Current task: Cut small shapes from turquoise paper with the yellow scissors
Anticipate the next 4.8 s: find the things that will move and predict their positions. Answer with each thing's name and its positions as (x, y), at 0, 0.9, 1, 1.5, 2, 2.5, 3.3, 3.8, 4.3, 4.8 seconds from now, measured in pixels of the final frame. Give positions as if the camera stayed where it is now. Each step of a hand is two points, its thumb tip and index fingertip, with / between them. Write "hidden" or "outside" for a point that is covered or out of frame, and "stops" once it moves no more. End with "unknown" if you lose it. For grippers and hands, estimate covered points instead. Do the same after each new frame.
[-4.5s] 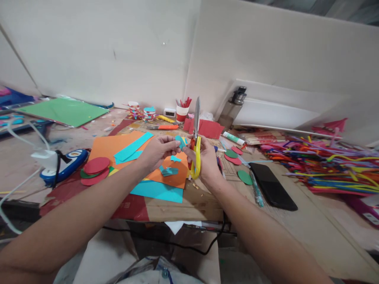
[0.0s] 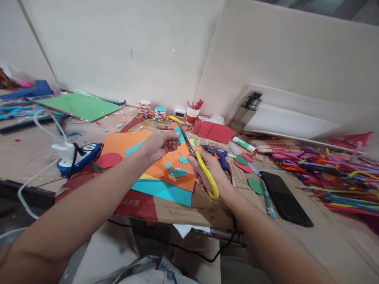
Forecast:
yellow-handled scissors: (196, 155) (204, 145) (203, 146) (207, 143) (199, 152) (201, 151) (200, 156) (209, 148) (216, 146) (204, 150)
small turquoise paper piece: (179, 134) (193, 152) (188, 149) (190, 146) (180, 129) (185, 135) (179, 137) (190, 158) (196, 156) (187, 144)
left hand: (181, 134)/(177, 136) (192, 152)/(190, 150) (192, 152)/(190, 153) (192, 145)/(188, 147) (176, 127)/(173, 129) (185, 132)/(181, 135) (179, 133)/(174, 137) (192, 160)/(189, 161) (198, 156)/(195, 158) (188, 139)/(185, 142)

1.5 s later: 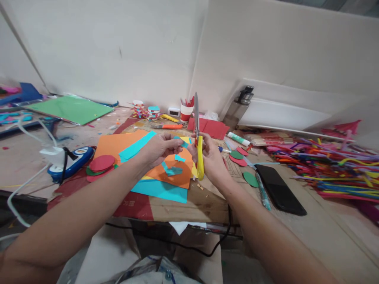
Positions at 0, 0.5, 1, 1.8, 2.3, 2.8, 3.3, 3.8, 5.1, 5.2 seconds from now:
yellow-handled scissors: (198, 139) (191, 148) (194, 148) (192, 153) (201, 143) (207, 141) (196, 146) (191, 152) (200, 145) (203, 142)
small turquoise paper piece: (182, 143) (172, 126) (177, 132) (171, 135) (183, 155) (189, 153) (179, 141) (178, 139) (181, 151) (183, 157)
left hand: (184, 142)/(180, 144) (167, 125)/(165, 127) (176, 129)/(173, 133) (171, 131)/(167, 135) (185, 157)/(183, 158) (191, 152)/(188, 155) (180, 136)/(177, 139) (178, 134)/(175, 137) (184, 147)/(181, 151) (186, 155)/(183, 157)
right hand: (187, 147)/(192, 137) (182, 152)/(182, 150) (185, 150)/(186, 150) (183, 154)/(187, 157) (183, 151)/(191, 139) (190, 144)/(196, 138) (184, 150)/(186, 146) (180, 156)/(180, 150) (186, 149)/(192, 144) (186, 149)/(194, 141)

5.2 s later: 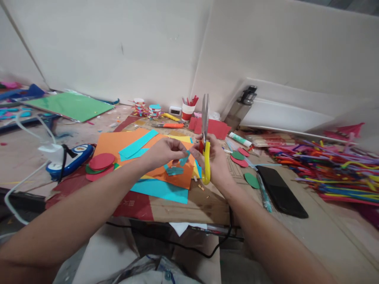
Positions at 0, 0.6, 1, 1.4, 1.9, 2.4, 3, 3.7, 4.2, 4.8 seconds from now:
yellow-handled scissors: (205, 142) (206, 143) (206, 143) (196, 150) (192, 151) (191, 152) (191, 152) (196, 153) (194, 156) (194, 156)
small turquoise paper piece: (185, 157) (189, 150) (189, 147) (179, 133) (178, 132) (177, 133) (177, 133) (175, 135) (175, 139) (174, 140)
left hand: (188, 155)/(185, 157) (189, 151)/(186, 153) (188, 148)/(186, 148) (177, 134)/(178, 134) (176, 134)/(179, 134) (177, 134)/(179, 134) (177, 134)/(179, 134) (176, 135)/(175, 137) (176, 139)/(174, 141) (174, 141)/(174, 141)
right hand: (188, 150)/(196, 141) (189, 150)/(197, 141) (192, 146)/(198, 139) (186, 152)/(187, 148) (182, 155)/(187, 157) (180, 155)/(186, 157) (180, 155)/(186, 157) (185, 154)/(189, 156) (184, 158)/(191, 162) (184, 158)/(190, 163)

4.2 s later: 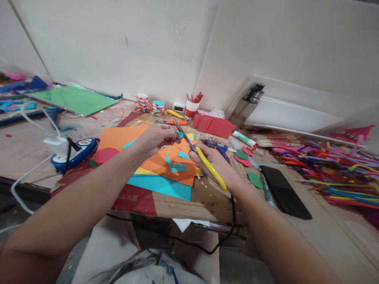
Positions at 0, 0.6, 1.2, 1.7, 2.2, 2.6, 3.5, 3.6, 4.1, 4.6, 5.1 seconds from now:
yellow-handled scissors: (199, 153) (199, 154) (204, 143) (212, 143) (212, 143) (199, 149) stops
small turquoise paper piece: (180, 136) (178, 136) (184, 148) (193, 143) (194, 141) (178, 125) stops
left hand: (181, 136)/(179, 137) (179, 137)/(179, 138) (187, 152)/(187, 154) (196, 147)/(192, 149) (197, 145)/(191, 147) (180, 129)/(176, 130) stops
right hand: (189, 155)/(195, 160) (189, 155)/(194, 161) (191, 152)/(196, 139) (198, 146)/(203, 138) (198, 143)/(204, 138) (188, 153)/(191, 154) (186, 154)/(191, 159) (186, 154)/(191, 160) (186, 154)/(191, 160) (187, 155)/(190, 158) (187, 154)/(186, 154)

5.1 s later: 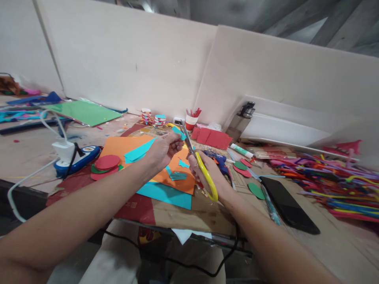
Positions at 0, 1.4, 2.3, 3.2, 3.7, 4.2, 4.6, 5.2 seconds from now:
yellow-handled scissors: (196, 157) (197, 160) (203, 155) (203, 177) stops
small turquoise paper piece: (179, 133) (178, 135) (183, 139) (189, 151) (191, 156) (193, 151) (195, 154) (195, 155)
left hand: (181, 136)/(179, 137) (180, 137)/(178, 139) (185, 140)/(181, 143) (192, 154)/(187, 157) (191, 156)/(186, 161) (192, 155)/(188, 157) (194, 156)/(190, 160) (196, 156)/(190, 158)
right hand: (187, 160)/(186, 161) (185, 163)/(192, 167) (197, 155)/(198, 149) (191, 156)/(192, 157) (197, 155)/(196, 153) stops

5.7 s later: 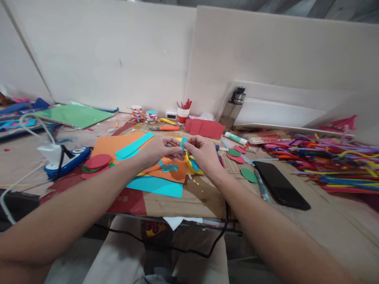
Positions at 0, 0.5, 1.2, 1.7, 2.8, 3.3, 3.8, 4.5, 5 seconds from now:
left hand: (184, 149)/(182, 149) (183, 147)/(182, 152) (182, 145)/(178, 151) (179, 139)/(176, 146) (182, 151)/(180, 156) (187, 151)/(186, 154) (188, 148)/(187, 153) stops

